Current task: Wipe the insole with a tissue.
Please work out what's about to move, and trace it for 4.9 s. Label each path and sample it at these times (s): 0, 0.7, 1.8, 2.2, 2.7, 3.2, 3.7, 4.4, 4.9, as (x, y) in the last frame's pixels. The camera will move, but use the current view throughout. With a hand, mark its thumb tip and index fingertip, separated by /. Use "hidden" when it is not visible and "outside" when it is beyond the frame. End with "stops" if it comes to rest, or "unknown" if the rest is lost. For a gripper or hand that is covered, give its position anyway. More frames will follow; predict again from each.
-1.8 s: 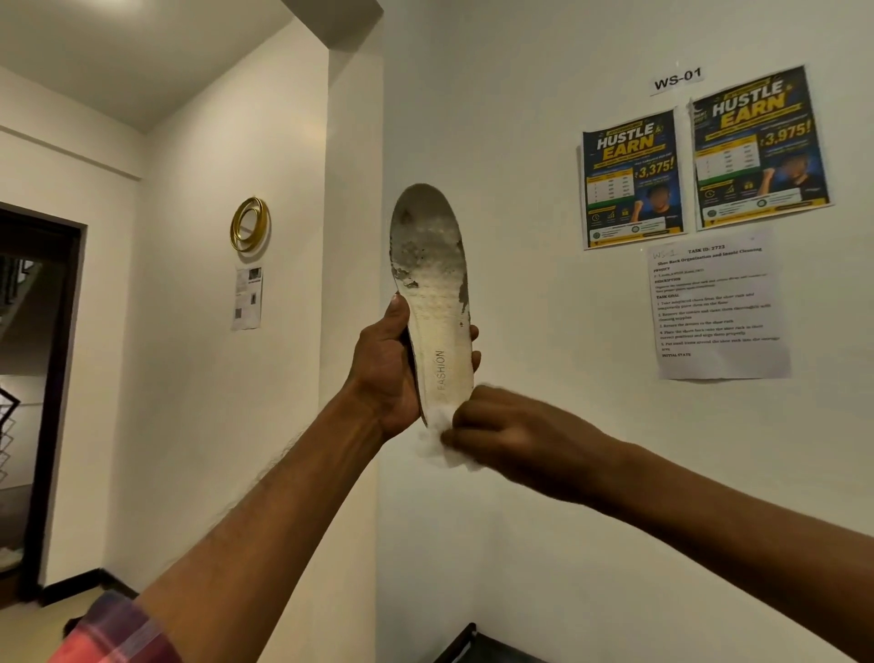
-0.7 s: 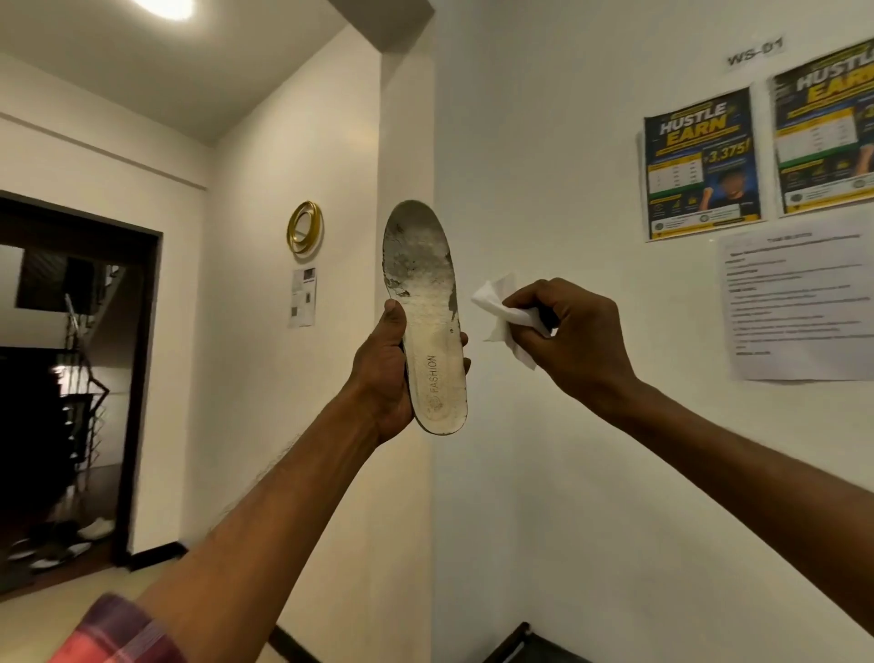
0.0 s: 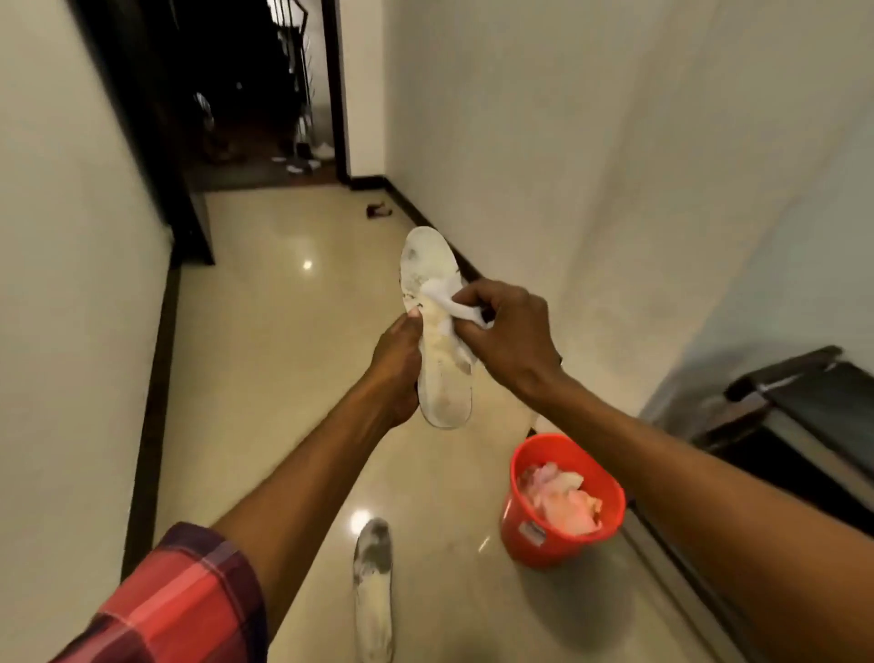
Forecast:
white insole with light gray toe: (438, 328) (434, 590) (461, 584) hidden hidden hidden hidden hidden hidden
white insole with dark worn toe: (373, 595) (373, 595) (460, 427) (760, 280) hidden hidden hidden hidden hidden
white tissue: (453, 312) (447, 598) (470, 424) (848, 100) hidden hidden hidden hidden hidden
left hand: (423, 310)/(445, 315) (430, 591)/(418, 583) (445, 394)/(477, 411) (694, 128)/(831, 234) unknown
right hand: (454, 315)/(452, 306) (452, 596)/(448, 591) (476, 450)/(468, 427) (842, 180)/(857, 154) unknown

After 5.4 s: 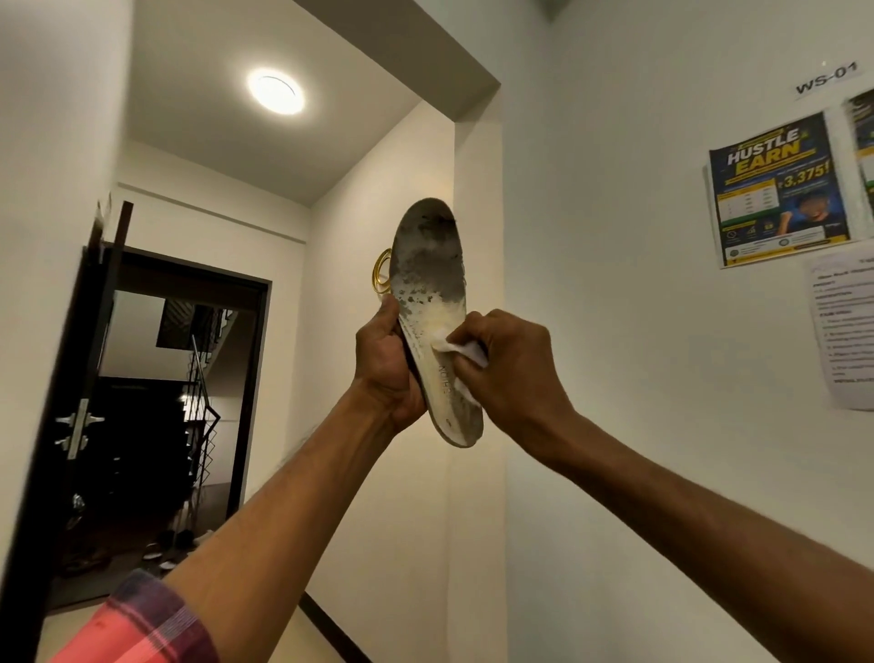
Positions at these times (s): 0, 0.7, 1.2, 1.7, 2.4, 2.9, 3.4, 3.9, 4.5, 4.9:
white insole with dark worn toe: (434, 321) (419, 326) (421, 330) (432, 337) (441, 345) (455, 351) (458, 358) (462, 377) (464, 400) (460, 406)
white tissue: (463, 353) (455, 405) (463, 423) (474, 443) (462, 405) (470, 346) (460, 338) (462, 335) (490, 289) (472, 309)
left hand: (389, 294)/(448, 296) (378, 301)/(440, 296) (379, 307)/(437, 301) (387, 312)/(447, 310) (395, 316)/(452, 314) (408, 323)/(453, 324) (418, 324)/(466, 325) (428, 335)/(472, 336) (428, 351)/(482, 361) (422, 356)/(478, 365)
right hand: (442, 355)/(448, 337) (429, 414)/(434, 393) (438, 434)/(439, 415) (453, 448)/(445, 433) (454, 412)/(453, 394) (454, 349)/(458, 339) (445, 334)/(451, 322) (449, 333)/(452, 322) (478, 286)/(482, 276) (472, 313)/(467, 299)

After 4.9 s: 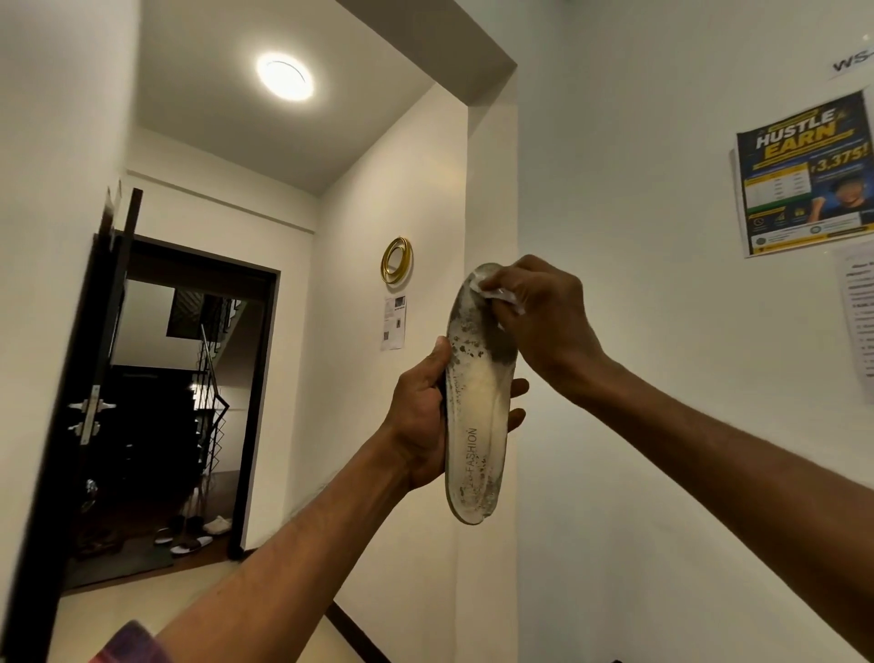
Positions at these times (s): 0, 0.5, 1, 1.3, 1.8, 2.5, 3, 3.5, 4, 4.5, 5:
white insole with dark worn toe: (479, 392) (478, 390) (476, 376) (479, 380) (463, 378) (455, 367) (452, 365) (447, 364) (440, 367) (447, 361) (448, 369)
white tissue: (493, 291) (455, 322) (479, 321) (507, 295) (482, 354) (461, 410) (465, 420) (476, 470) (484, 489) (489, 455) (479, 409)
left hand: (440, 340)/(498, 350) (444, 338)/(489, 341) (434, 328)/(489, 332) (435, 330)/(496, 342) (420, 332)/(473, 333) (408, 331)/(458, 340) (404, 330)/(454, 336) (396, 332)/(457, 335) (389, 330)/(451, 333) (393, 330)/(455, 333) (399, 337)/(453, 341)
right hand: (492, 295)/(487, 280) (456, 334)/(449, 319) (471, 337)/(471, 319) (499, 298)/(499, 288) (469, 369)/(472, 355) (444, 415)/(443, 396) (441, 418)/(443, 402) (448, 469)/(453, 456) (465, 495)/(450, 474) (474, 468)/(469, 445) (461, 412)/(466, 394)

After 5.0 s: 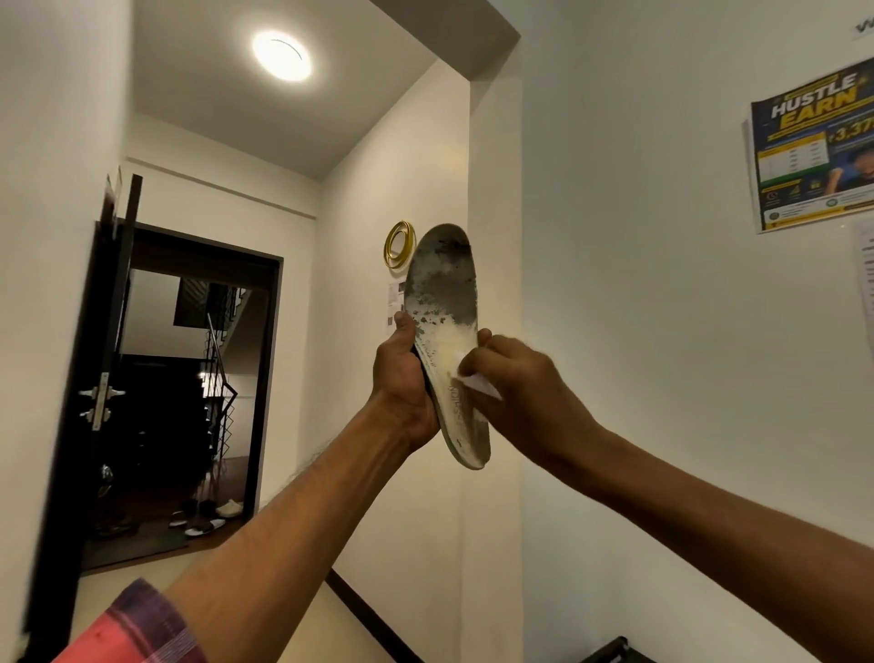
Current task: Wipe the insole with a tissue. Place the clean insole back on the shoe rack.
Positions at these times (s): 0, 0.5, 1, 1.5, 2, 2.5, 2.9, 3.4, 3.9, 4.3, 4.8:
white insole with dark worn toe: (447, 346) (444, 360) (342, 413) outside outside outside stops
white tissue: (478, 384) (464, 344) (393, 388) (314, 636) outside outside outside outside outside stops
left hand: (398, 314)/(453, 319) (400, 322)/(453, 326) (304, 374)/(353, 380) (271, 660)/(278, 657) outside outside outside outside outside outside outside
right hand: (460, 390)/(466, 372) (447, 355)/(455, 340) (379, 394)/(381, 377) (304, 646)/(303, 640) outside outside outside outside outside outside outside

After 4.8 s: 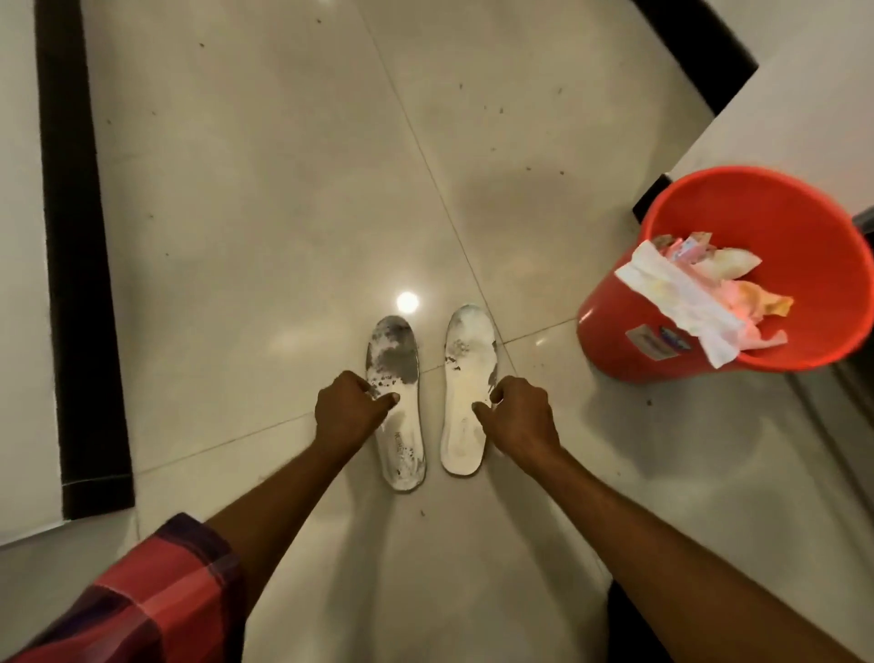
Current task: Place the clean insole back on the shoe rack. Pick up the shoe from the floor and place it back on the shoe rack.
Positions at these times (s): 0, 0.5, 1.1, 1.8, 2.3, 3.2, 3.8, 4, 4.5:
white insole with dark worn toe: (397, 403) (400, 402) outside hidden hidden hidden hidden hidden hidden
left hand: (399, 394)/(369, 395) (398, 422)/(377, 415) outside unknown
right hand: (477, 404)/(493, 400) (471, 422)/(491, 412) outside unknown

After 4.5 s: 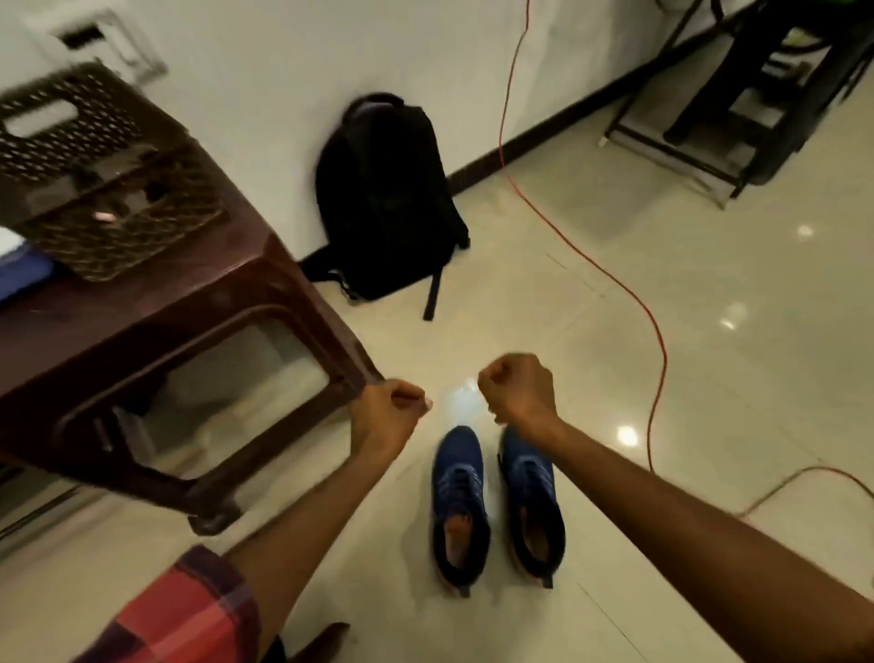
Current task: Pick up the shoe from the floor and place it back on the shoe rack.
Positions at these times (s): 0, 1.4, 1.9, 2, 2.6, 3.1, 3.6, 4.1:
blue left sneaker with orange heel: (460, 507) (423, 276) hidden hidden hidden outside outside outside
blue right sneaker with orange heel: (533, 504) (531, 298) hidden hidden hidden outside outside outside
left hand: (433, 403)/(424, 400) (394, 320)/(392, 329) unknown
right hand: (490, 381)/(486, 390) (562, 343)/(566, 349) unknown

